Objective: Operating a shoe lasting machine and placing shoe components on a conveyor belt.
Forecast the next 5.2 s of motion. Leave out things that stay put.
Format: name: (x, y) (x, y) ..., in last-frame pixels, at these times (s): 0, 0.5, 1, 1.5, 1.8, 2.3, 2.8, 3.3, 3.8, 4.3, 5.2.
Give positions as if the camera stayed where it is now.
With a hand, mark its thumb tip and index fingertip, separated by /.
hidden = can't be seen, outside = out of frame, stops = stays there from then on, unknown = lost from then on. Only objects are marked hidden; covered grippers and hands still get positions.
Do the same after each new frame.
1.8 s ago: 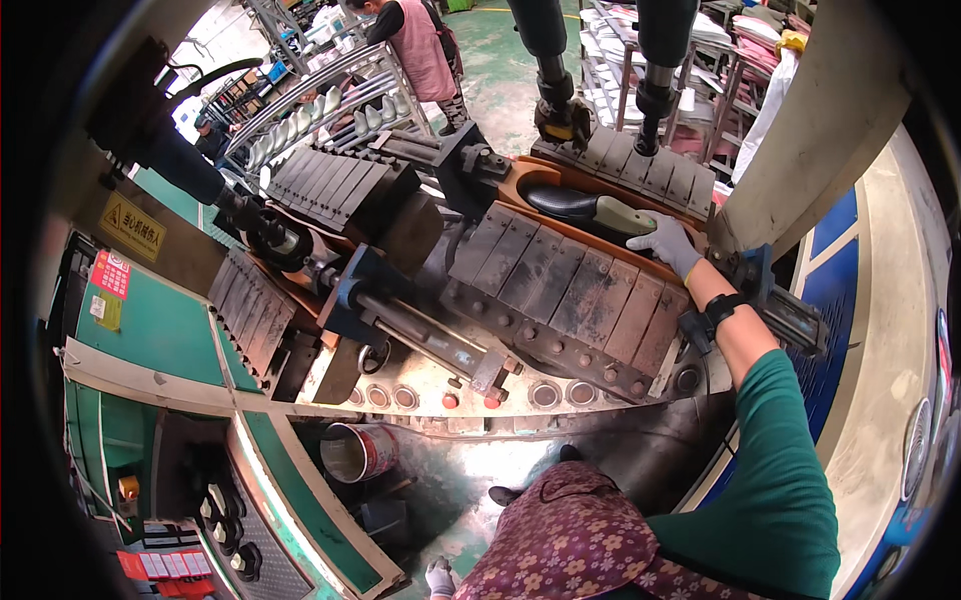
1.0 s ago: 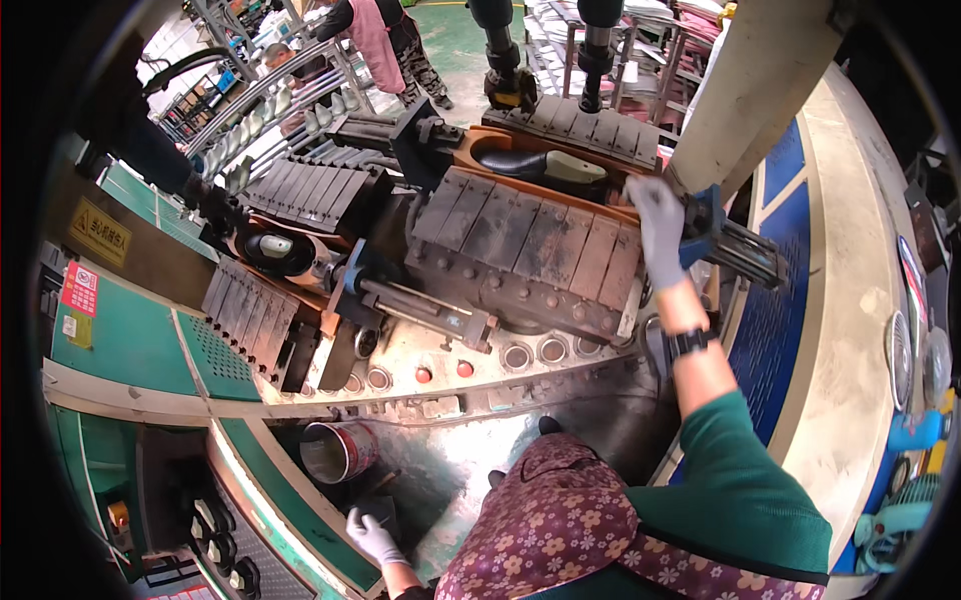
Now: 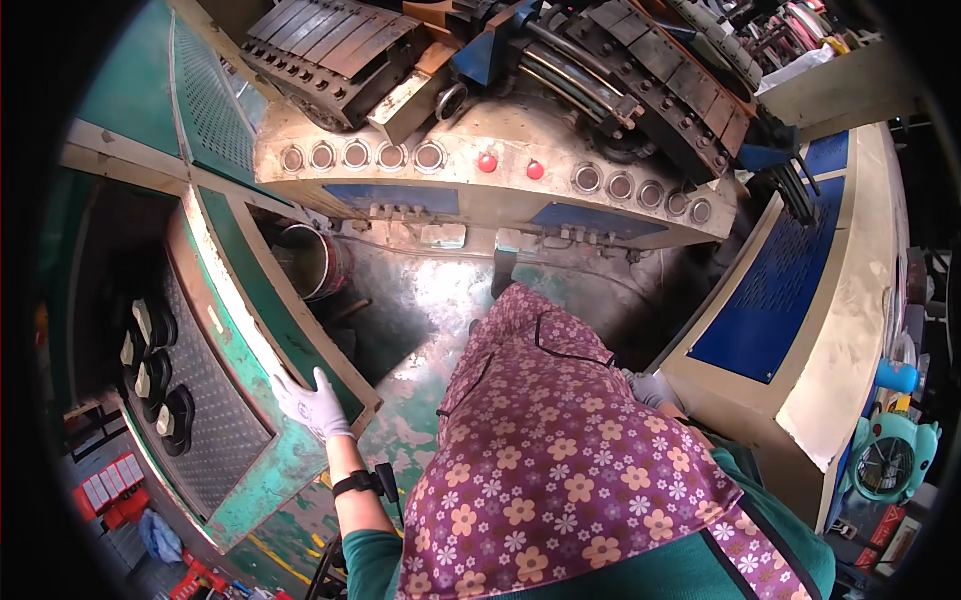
black shoe on a pale green last: outside outside outside outside outside (295, 9) (191, 436) (199, 454) hidden hidden hidden
black shoe on a pale green last: hidden hidden hidden hidden hidden hidden hidden hidden hidden (691, 448) (670, 482)
left hand: (314, 370)/(275, 368) (303, 338)/(256, 335) (276, 304)/(229, 300) (275, 311)/(230, 305) (276, 311)/(230, 306) (255, 288)/(221, 303) (189, 438)/(188, 411) (190, 469)/(189, 448) (186, 388)/(166, 388) (603, 416)/(616, 405) (662, 490)/(679, 479)
right hand: (623, 369)/(626, 386) (556, 289)/(563, 301) outside (388, 7)/outside (397, 1)/outside (353, 25)/outside (215, 436)/(177, 387) (343, 416)/(329, 378) (497, 413)/(501, 397) (581, 493)/(588, 499) (544, 503)/(568, 512)

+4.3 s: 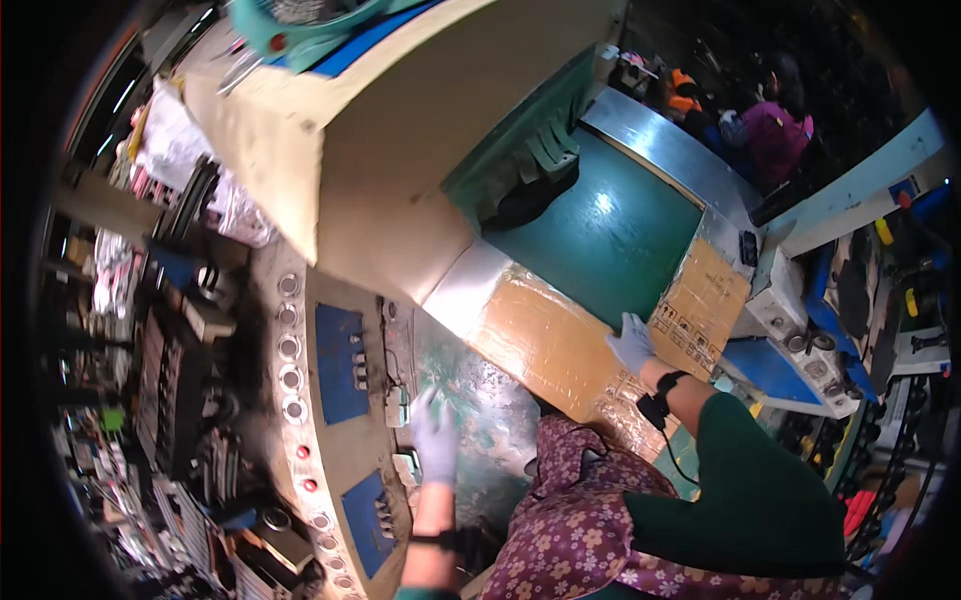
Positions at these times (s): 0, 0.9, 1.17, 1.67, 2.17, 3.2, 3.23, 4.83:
black shoe on a pale green last: (532, 198) (572, 227) (536, 370) (335, 543) (208, 564) (224, 561) (224, 559) (211, 577)
left hand: (445, 407)/(433, 392) (582, 241)/(568, 212) (546, 380)/(537, 347) outside outside outside stops
right hand: (607, 339)/(622, 319) (619, 389)/(639, 344) (602, 367)/(583, 312) (347, 507)/(339, 506) (203, 555)/(193, 541) (228, 552)/(217, 545) (231, 547)/(218, 541) (345, 436)/(378, 436)

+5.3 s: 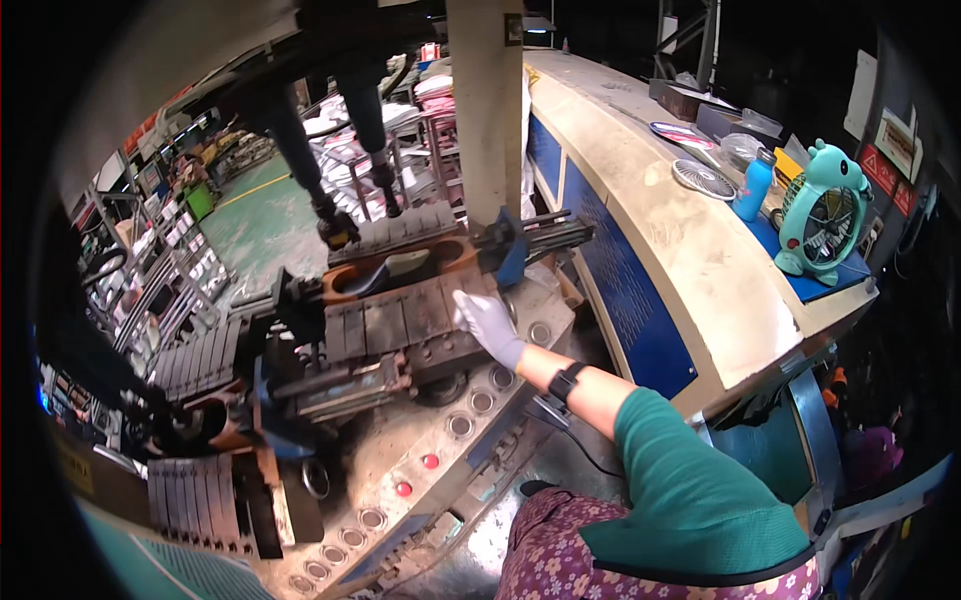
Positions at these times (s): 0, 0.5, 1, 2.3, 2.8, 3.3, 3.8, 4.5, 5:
black shoe on a pale green last: (384, 273) (381, 289) (384, 280) outside outside hidden hidden hidden hidden
black shoe on a pale green last: hidden hidden hidden hidden hidden (742, 427) (728, 430) (695, 507) (509, 546)
right hand: (453, 301)/(455, 324) (407, 288)/(404, 265) (406, 291)/(398, 268) outside outside/(543, 597) (743, 491)/(747, 487) (722, 425)/(735, 446) (730, 536)/(701, 515) (567, 449)/(518, 446)

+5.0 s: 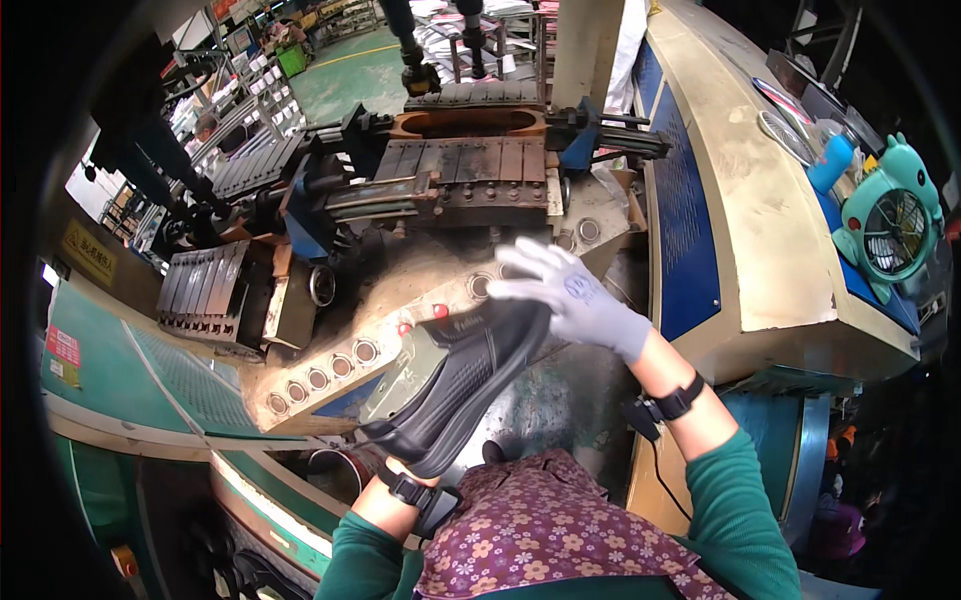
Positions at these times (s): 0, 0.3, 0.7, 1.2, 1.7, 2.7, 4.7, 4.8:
black shoe on a pale green last: (455, 381) (424, 227) (509, 132) (468, 112) (460, 137) (458, 132) hidden hidden
left hand: (458, 350)/(504, 349) (379, 207)/(376, 195) (497, 166)/(454, 134) (465, 381)/(456, 369) (465, 471)/(451, 462) (463, 471)/(459, 465) (375, 564)/(341, 569) (374, 562)/(341, 566)
right hand: (556, 310)/(505, 281) (474, 310)/(510, 224) (574, 163)/(567, 148) (490, 112)/(496, 103) (491, 147)/(489, 127) (491, 151)/(492, 130) (609, 401)/(613, 403) (600, 396)/(604, 399)

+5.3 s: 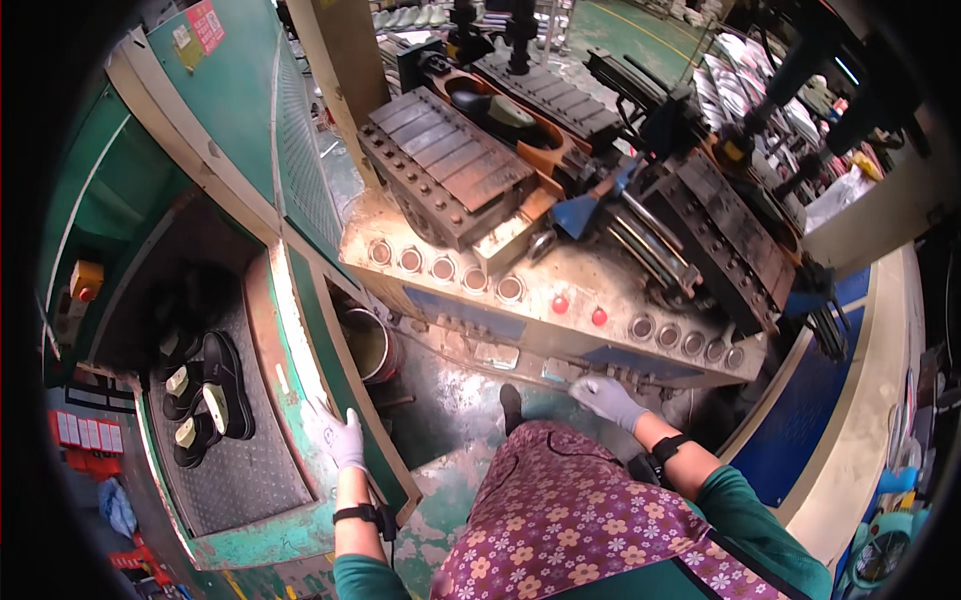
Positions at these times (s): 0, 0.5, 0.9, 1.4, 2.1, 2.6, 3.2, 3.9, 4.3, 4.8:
black shoe on a pale green last: (503, 117) (488, 113) (486, 118) (481, 110) (242, 453) (223, 457) (211, 465) stops
left hand: (350, 413)/(309, 395) (339, 388)/(296, 372) (341, 394)/(296, 375) (343, 370)/(307, 360) (230, 476)/(233, 450) (221, 481)/(206, 480) (246, 382)/(232, 373) (472, 421)/(463, 411) (438, 470)/(432, 469) (423, 487)/(424, 486)
right hand: (576, 393)/(577, 394) (500, 126)/(519, 106) (490, 131)/(497, 126) (502, 126)/(513, 113) (331, 447)/(293, 411) (452, 461)/(448, 431) (543, 423)/(541, 415) (540, 209)/(541, 181) (542, 190)/(539, 190) (550, 157)/(548, 159)

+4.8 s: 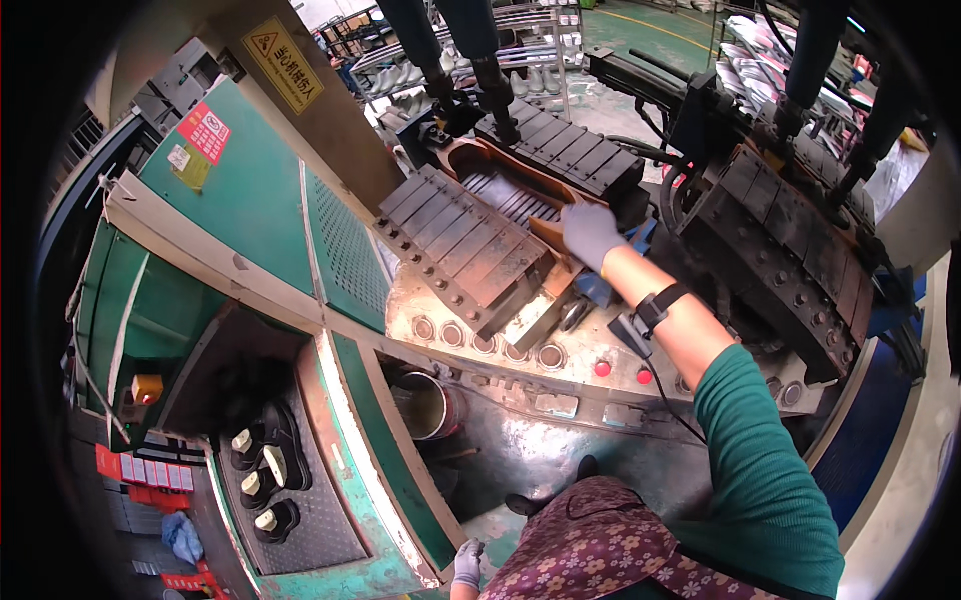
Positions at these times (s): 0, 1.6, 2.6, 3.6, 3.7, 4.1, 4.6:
black shoe on a pale green last: hidden hidden outside outside outside outside (587, 506)
left hand: (475, 540)/(478, 538) (468, 548)/(474, 548) (533, 481)/(535, 474) outside outside outside (420, 421)/(410, 390)
right hand: (575, 221)/(575, 221) (577, 256)/(581, 255) outside outside outside outside (639, 536)/(646, 503)

